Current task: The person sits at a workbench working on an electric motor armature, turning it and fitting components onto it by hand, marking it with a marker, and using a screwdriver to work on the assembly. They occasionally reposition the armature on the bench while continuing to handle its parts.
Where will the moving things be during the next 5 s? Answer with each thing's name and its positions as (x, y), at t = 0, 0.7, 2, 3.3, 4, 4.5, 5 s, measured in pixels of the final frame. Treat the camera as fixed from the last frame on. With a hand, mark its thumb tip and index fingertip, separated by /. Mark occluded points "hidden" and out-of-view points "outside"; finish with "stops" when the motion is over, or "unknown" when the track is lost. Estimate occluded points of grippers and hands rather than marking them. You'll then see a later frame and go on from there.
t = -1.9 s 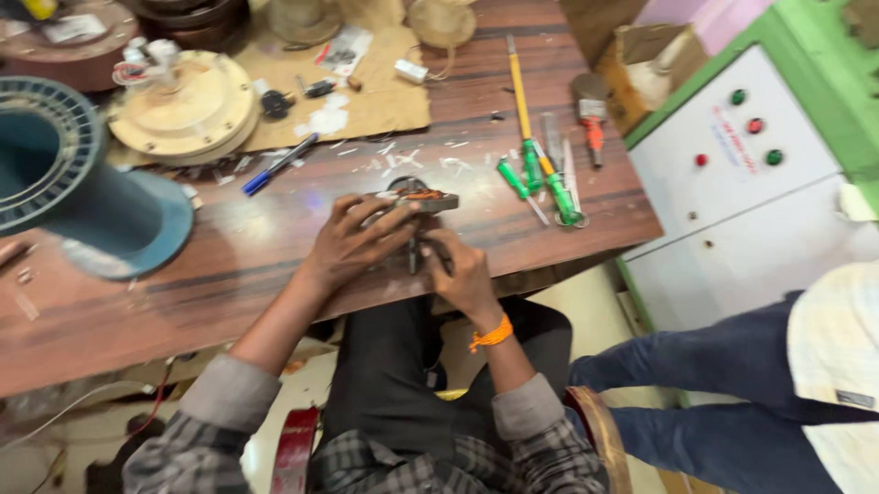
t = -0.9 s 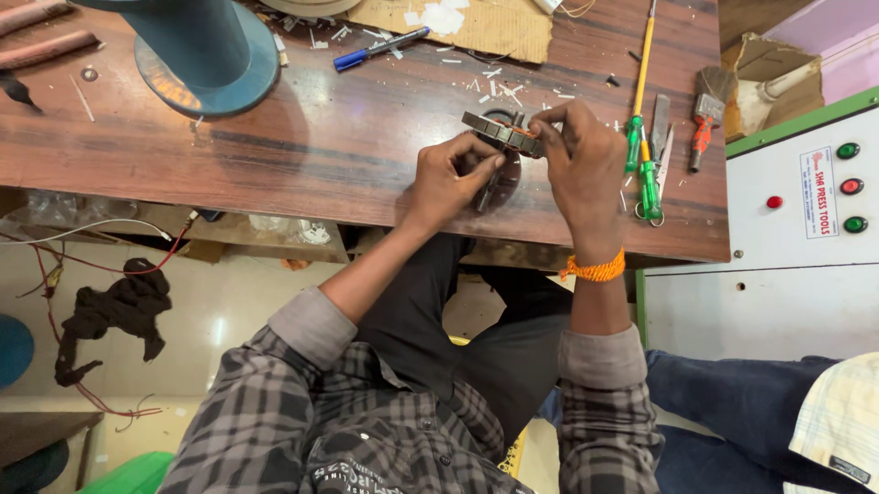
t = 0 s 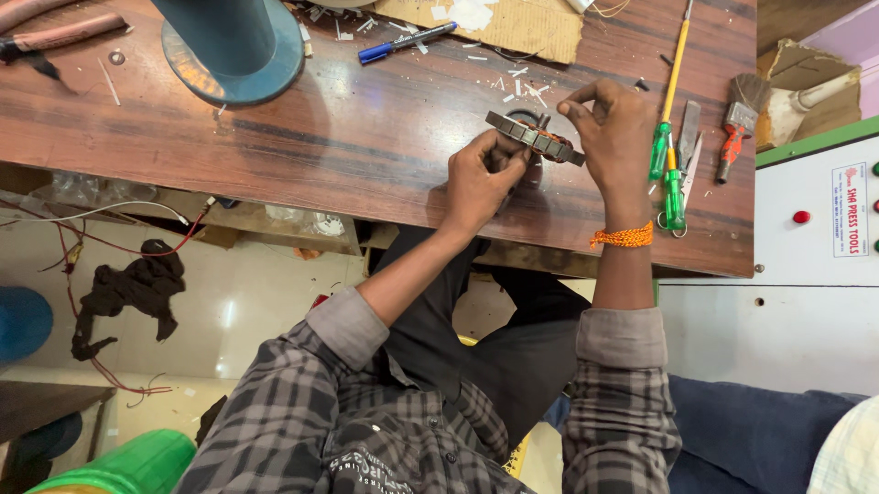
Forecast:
motor armature with shaft and copper windings: (534, 139) (537, 147) (537, 141) (537, 146) (539, 147) (520, 150) (527, 158)
left hand: (523, 156)/(515, 159) (524, 151)/(553, 130) (522, 184)/(525, 172) (535, 167)/(578, 106) (535, 168)/(563, 130) (502, 167)/(527, 143) (507, 182)/(534, 140)
right hand: (563, 106)/(576, 102) (594, 139)/(599, 142) (566, 192)/(576, 191) (578, 160)/(580, 158) (545, 197)/(541, 190) (504, 204)/(510, 196) (559, 179)/(560, 183)

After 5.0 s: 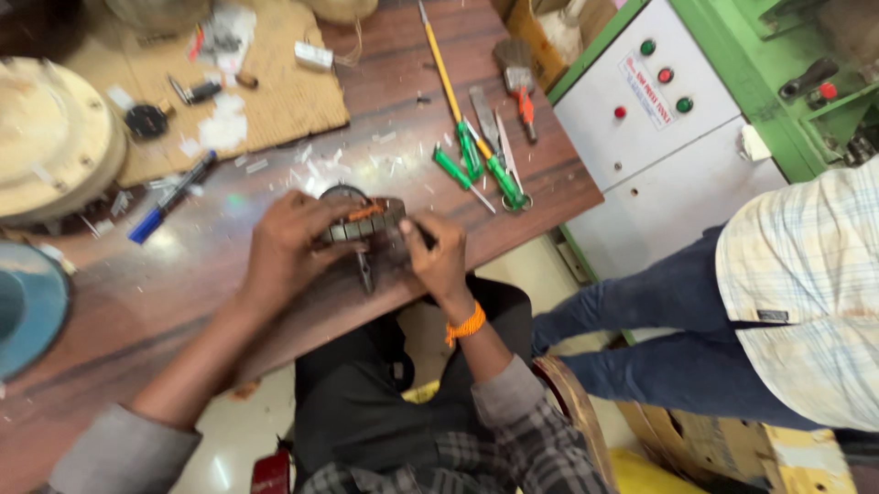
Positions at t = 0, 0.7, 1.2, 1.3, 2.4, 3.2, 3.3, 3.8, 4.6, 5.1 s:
left hand: (357, 252)/(354, 205) (291, 201)/(296, 191) (210, 164)/(195, 135) (211, 160)/(187, 126) (293, 210)/(263, 185) (363, 276)/(374, 241) (365, 274)/(380, 234) (349, 273)/(362, 242) (336, 269)/(349, 244) (339, 268)/(351, 240)
right hand: (401, 219)/(405, 220) (527, 282)/(523, 279) (549, 303)/(540, 300) (550, 302)/(542, 299) (535, 305)/(530, 295) (390, 237)/(391, 228) (388, 242)/(390, 229) (380, 261)/(380, 247) (370, 272)/(366, 255) (373, 278)/(365, 257)

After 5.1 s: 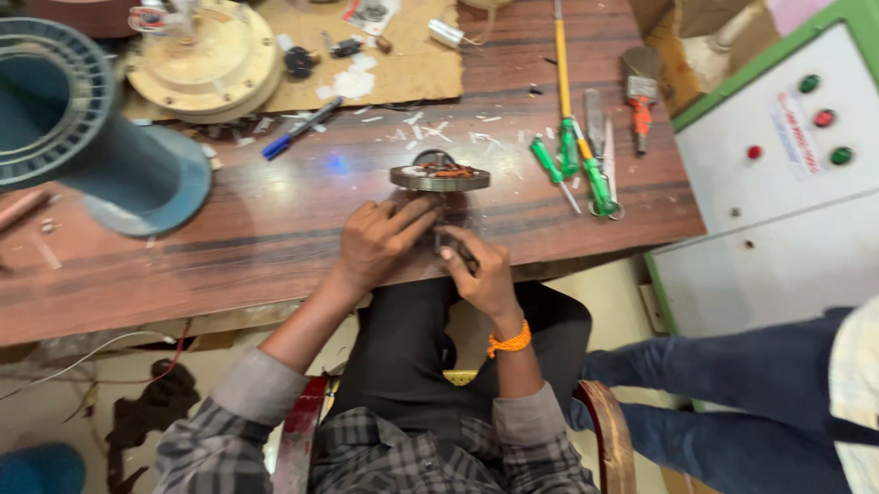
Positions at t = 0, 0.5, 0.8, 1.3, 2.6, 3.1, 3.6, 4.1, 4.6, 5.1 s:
left hand: (418, 228)/(436, 206) (422, 224)/(435, 204) (423, 220)/(433, 208) (426, 220)/(432, 206) (423, 219)/(438, 200) (419, 216)/(431, 204) (420, 217)/(433, 206) (426, 249)/(436, 241) (420, 252)/(436, 241) (421, 271)/(443, 258)
right hand: (446, 247)/(444, 226) (448, 246)/(445, 226) (449, 242)/(446, 224) (452, 239)/(449, 221) (455, 241)/(452, 229) (457, 219)/(458, 223) (477, 236)/(471, 233) (523, 273)/(532, 243) (478, 210)/(476, 198) (478, 213)/(474, 198)

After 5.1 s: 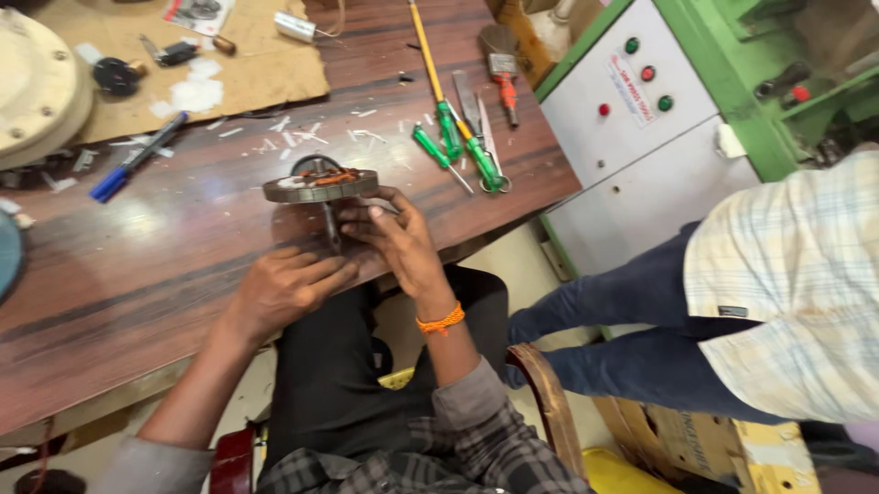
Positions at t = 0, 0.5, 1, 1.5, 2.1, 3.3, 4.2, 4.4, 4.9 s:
motor armature with shaft and copper windings: (321, 187) (321, 187) (321, 187) (321, 187) (321, 187) (325, 175) (335, 175) (314, 188) (329, 185)
left hand: (326, 285)/(347, 265) (325, 289)/(352, 268) (321, 302)/(310, 270) (295, 256)/(322, 222) (318, 238)/(338, 203) (342, 198)/(343, 197) (346, 190)/(348, 197) (340, 208)/(306, 178) (335, 198)/(330, 144)
right hand: (372, 211)/(365, 197) (350, 213)/(353, 207) (334, 225)/(335, 212) (344, 238)/(341, 219) (356, 229)/(354, 220) (337, 137)/(343, 136) (364, 117)/(374, 116) (376, 119)/(386, 120) (394, 174)/(395, 172)

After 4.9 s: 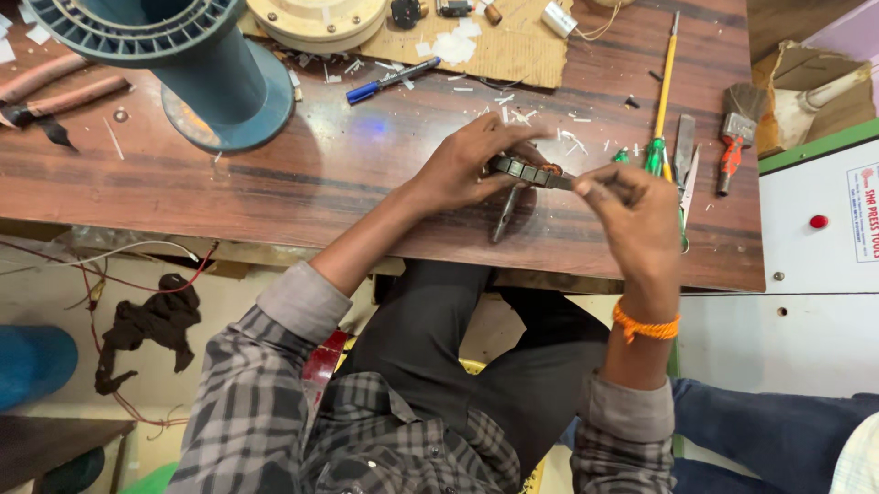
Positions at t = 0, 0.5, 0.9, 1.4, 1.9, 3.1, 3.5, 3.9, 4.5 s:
left hand: (516, 185)/(544, 136) (519, 189)/(542, 148) (497, 206)/(528, 192) (521, 196)/(513, 185) (527, 184)/(516, 181) (531, 188)/(560, 150) (532, 188)/(560, 151) (514, 193)/(558, 177) (516, 205)/(516, 190)
right hand: (581, 188)/(582, 187) (516, 216)/(520, 210) (522, 251)/(519, 244) (548, 164)/(552, 158) (581, 135)/(585, 136) (569, 196)/(569, 191) (557, 205)/(557, 197) (525, 222)/(531, 219) (552, 189)/(563, 188)

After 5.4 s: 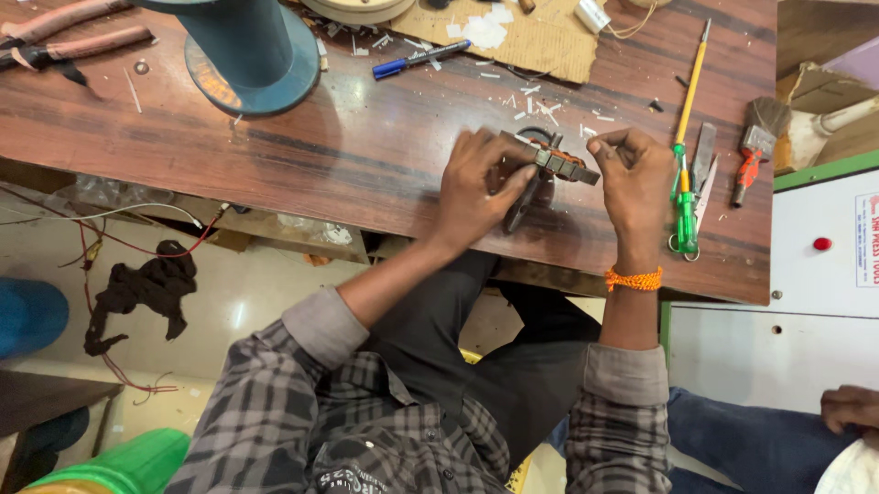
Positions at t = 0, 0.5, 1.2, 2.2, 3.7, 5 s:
left hand: (528, 176)/(520, 151) (547, 177)/(581, 97) (553, 181)/(586, 134) (520, 195)/(540, 184) (534, 178)/(534, 181) (530, 184)/(573, 172)
right hand: (592, 143)/(595, 147) (608, 168)/(610, 170) (583, 183)/(588, 176) (567, 243)/(567, 230) (576, 127)/(580, 127) (533, 220)/(537, 217)

